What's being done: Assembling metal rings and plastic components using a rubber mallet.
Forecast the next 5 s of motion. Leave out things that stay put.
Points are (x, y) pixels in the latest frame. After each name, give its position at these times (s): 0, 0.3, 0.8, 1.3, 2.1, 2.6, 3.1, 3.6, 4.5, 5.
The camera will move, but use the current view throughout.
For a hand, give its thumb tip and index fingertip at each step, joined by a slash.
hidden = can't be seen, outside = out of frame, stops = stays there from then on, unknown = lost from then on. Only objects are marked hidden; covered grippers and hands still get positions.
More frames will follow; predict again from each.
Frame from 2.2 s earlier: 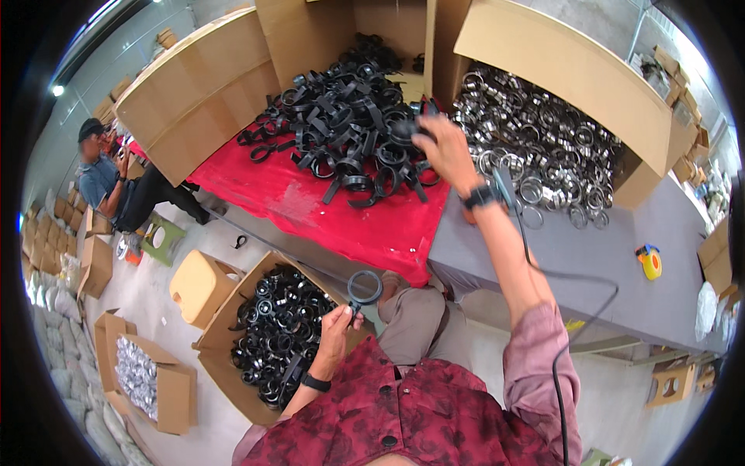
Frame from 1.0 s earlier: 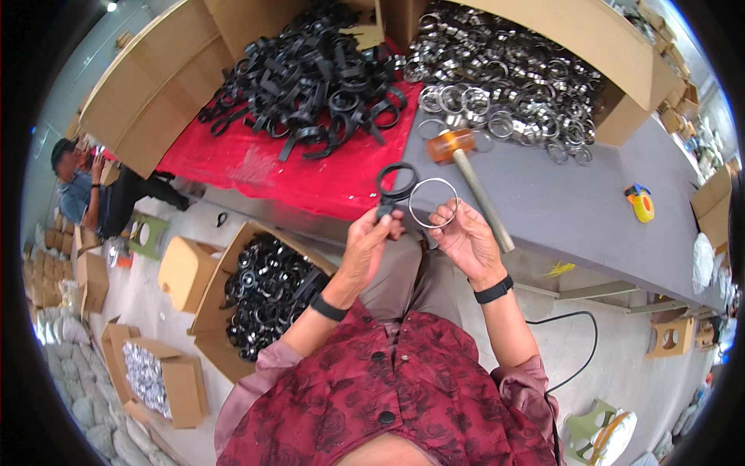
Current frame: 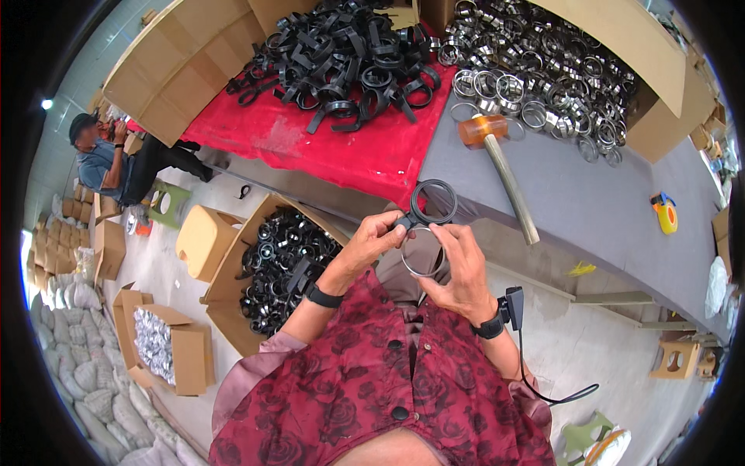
orange-headed mallet: (501, 163) (501, 163) (501, 163) (501, 163) (501, 163) (501, 163) (501, 163) (491, 164) (400, 145) (463, 131)
black plastic ring with handle: (432, 204) (427, 229) (411, 246) (413, 245) (418, 239) (413, 222) (393, 183) (401, 168) stops
shiny metal ring: (423, 250) (438, 231) (412, 246) (414, 245) (419, 239) (415, 220) (394, 180) (401, 165) stops
left hand: (409, 229)/(410, 237) (384, 229)/(402, 240) (376, 233)/(397, 245) (374, 242)/(397, 248) (390, 242)/(384, 251) (393, 233)/(385, 238) (374, 200)/(381, 213) (394, 192)/(402, 200) stops
right hand: (421, 274)/(434, 225) (429, 258)/(456, 202) (399, 265)/(428, 217) (399, 266)/(430, 218) (406, 262)/(432, 213) (425, 237)/(430, 206) (473, 195)/(495, 167) (485, 195)/(487, 171) (449, 193)/(430, 142) (482, 195)/(484, 135)

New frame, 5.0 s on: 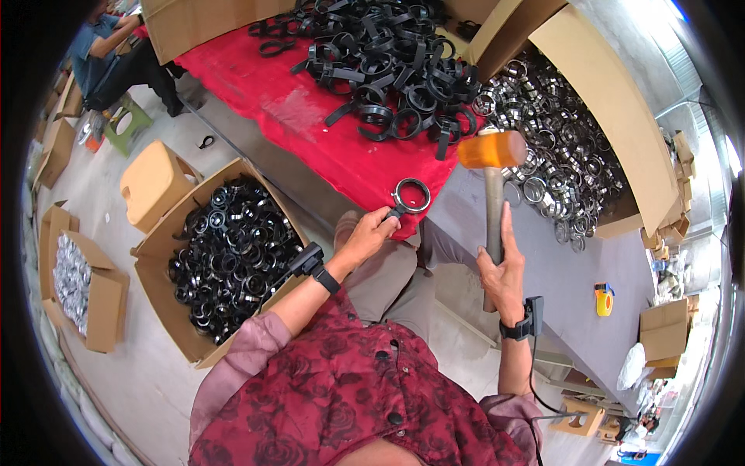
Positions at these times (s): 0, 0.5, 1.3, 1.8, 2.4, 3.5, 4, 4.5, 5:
orange-headed mallet: (494, 193) (493, 240) (506, 221) (519, 245) stops
black plastic ring with handle: hidden hidden (461, 152) (430, 181) (441, 183) (415, 173) (426, 252) (412, 279) (408, 285)
shiny metal ring: (483, 167) (483, 167) (483, 167) (495, 168) (450, 223) (455, 255) (446, 261) (414, 279) (411, 286)
left hand: (397, 218)/(396, 227) (289, 243)/(290, 237) (436, 155)/(435, 153) (407, 195)/(399, 193) (432, 215)/(438, 219) (401, 185)/(407, 169) (409, 239)/(416, 245) (394, 254)/(406, 259) (389, 255)/(402, 268)
right hand: (484, 252)/(507, 204) (479, 282)/(500, 249) (496, 220)/(509, 199) (489, 170)/(491, 168) (467, 221)/(455, 204) (440, 273)/(467, 245) (431, 281)/(470, 241) (408, 304)/(438, 258) (407, 309)/(432, 262)

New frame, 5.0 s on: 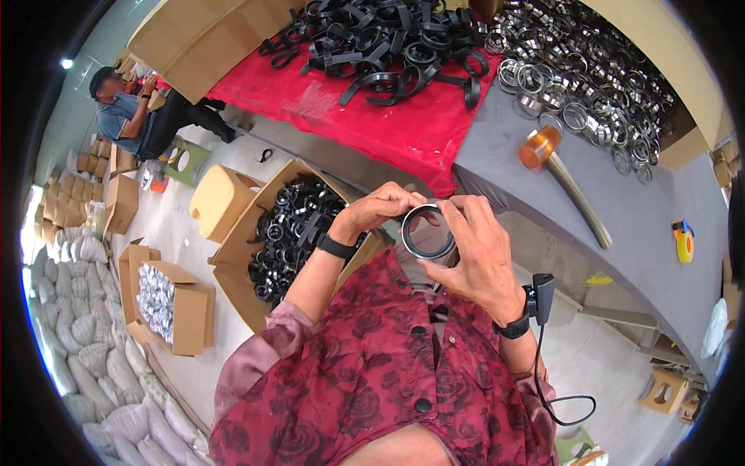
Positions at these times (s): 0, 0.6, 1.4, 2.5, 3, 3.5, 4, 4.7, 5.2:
orange-headed mallet: (562, 175) (562, 175) (562, 175) (544, 178) (431, 154) (517, 98) (493, 196) (509, 117) (578, 179)
black plastic ring with handle: (427, 232) (429, 233) (437, 209) (439, 153) (441, 155) (441, 154) (443, 154) (428, 162) hidden
shiny metal ring: (427, 232) (428, 233) (438, 209) (439, 149) (441, 150) (440, 150) (442, 151) (427, 159) hidden
left hand: (403, 204)/(431, 219) (400, 227)/(432, 221) (418, 212)/(432, 207) (433, 181)/(421, 165) (436, 178)/(423, 174) (435, 183)/(422, 179) (435, 182)/(424, 178) (416, 186)/(407, 183) (338, 215)/(329, 199)
right hand: (432, 259)/(442, 201) (435, 261)/(441, 206) (442, 225)/(456, 190) (539, 223)/(537, 195) (484, 224)/(465, 165) (512, 200)/(524, 130) (486, 261)/(507, 220) (516, 196)/(531, 136) (527, 157)/(542, 127)

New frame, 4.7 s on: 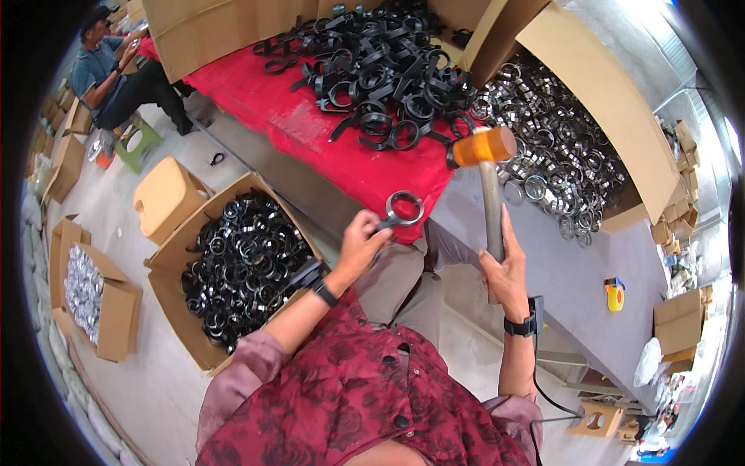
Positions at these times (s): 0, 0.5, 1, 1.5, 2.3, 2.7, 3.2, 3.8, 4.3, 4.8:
orange-headed mallet: (490, 186) (530, 242) stops
black plastic ring with handle: (451, 151) (451, 151) (471, 174) (412, 238) (398, 206) (402, 202) (394, 213) (402, 231) (402, 275) (387, 282)
shiny metal ring: (498, 174) (498, 174) (498, 174) (498, 174) (459, 215) (423, 245) (421, 248) (452, 259) (405, 274) (389, 283)
left hand: (387, 231)/(379, 226) (302, 244)/(296, 227) (409, 193)/(405, 175) (393, 235)/(394, 234) (396, 231)/(392, 221) (400, 225)/(399, 216) (402, 244)/(396, 223) (392, 263)/(395, 237) (381, 288)/(391, 255) (363, 284)/(384, 260)
right hand: (484, 254)/(505, 206) (492, 219)/(510, 196) (466, 191)/(475, 185) (474, 212)/(478, 192) (483, 220)/(478, 222) (448, 242)/(442, 245) (405, 272)/(433, 234) (438, 275)/(468, 237) (405, 297)/(417, 249) (387, 305)/(404, 261)

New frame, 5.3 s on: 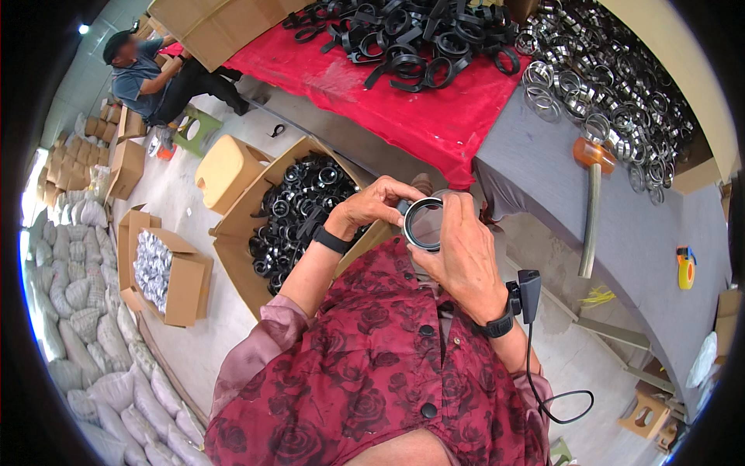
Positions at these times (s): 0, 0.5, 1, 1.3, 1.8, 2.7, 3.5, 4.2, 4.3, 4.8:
orange-headed mallet: (594, 189) (594, 189) (594, 189) (594, 189) (594, 189) (593, 188) (490, 180) (513, 114) (514, 126) (535, 172)
black plastic ring with handle: (426, 225) (430, 223) (431, 221) (432, 215) (436, 200) (458, 140) (460, 146) (464, 146) (461, 145) (457, 143)
shiny metal ring: (427, 225) (431, 223) (432, 220) (432, 215) (436, 200) (460, 137) (460, 143) (464, 142) (461, 141) (456, 140)
left hand: (403, 230)/(428, 201) (408, 224)/(432, 203) (411, 217)/(431, 202) (411, 212)/(431, 200) (413, 201)/(429, 186) (448, 159)/(439, 152) (449, 165)/(441, 160) (449, 162)/(440, 157) stops
right hand: (422, 244)/(443, 205) (426, 244)/(447, 203) (425, 242)/(448, 197) (422, 240)/(448, 190) (447, 212)/(448, 190) (586, 212)/(599, 193) (503, 230)/(512, 173) (530, 155)/(549, 114) (529, 171)/(540, 124) (520, 221)/(549, 182)

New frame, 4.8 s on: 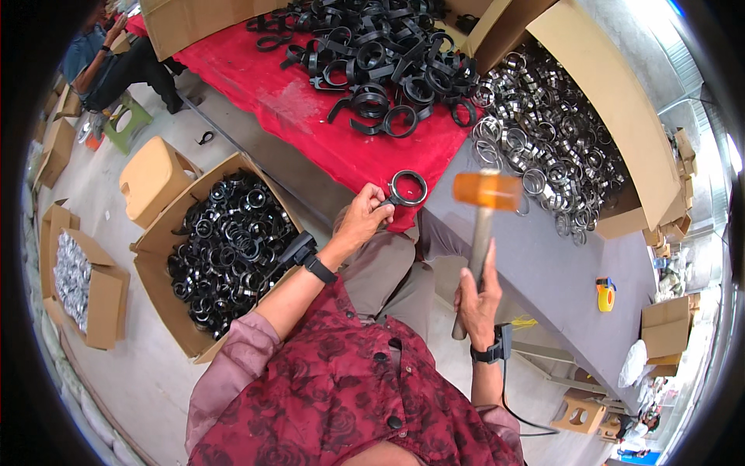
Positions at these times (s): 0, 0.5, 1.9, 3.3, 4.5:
orange-headed mallet: (482, 228) (451, 190) (500, 216) stops
shiny metal ring: (520, 204) (520, 204) (426, 241) (427, 267) (368, 259)
black plastic ring with handle: hidden hidden hidden (364, 104) (362, 252)
left hand: (393, 207)/(384, 200) (381, 210)/(373, 204) (409, 243)/(418, 236) (373, 136)/(373, 125) (342, 238)/(364, 239)
right hand: (464, 271)/(493, 237) (454, 232)/(467, 195) (455, 259)/(440, 256) (411, 281)/(436, 251) (364, 289)/(392, 237)

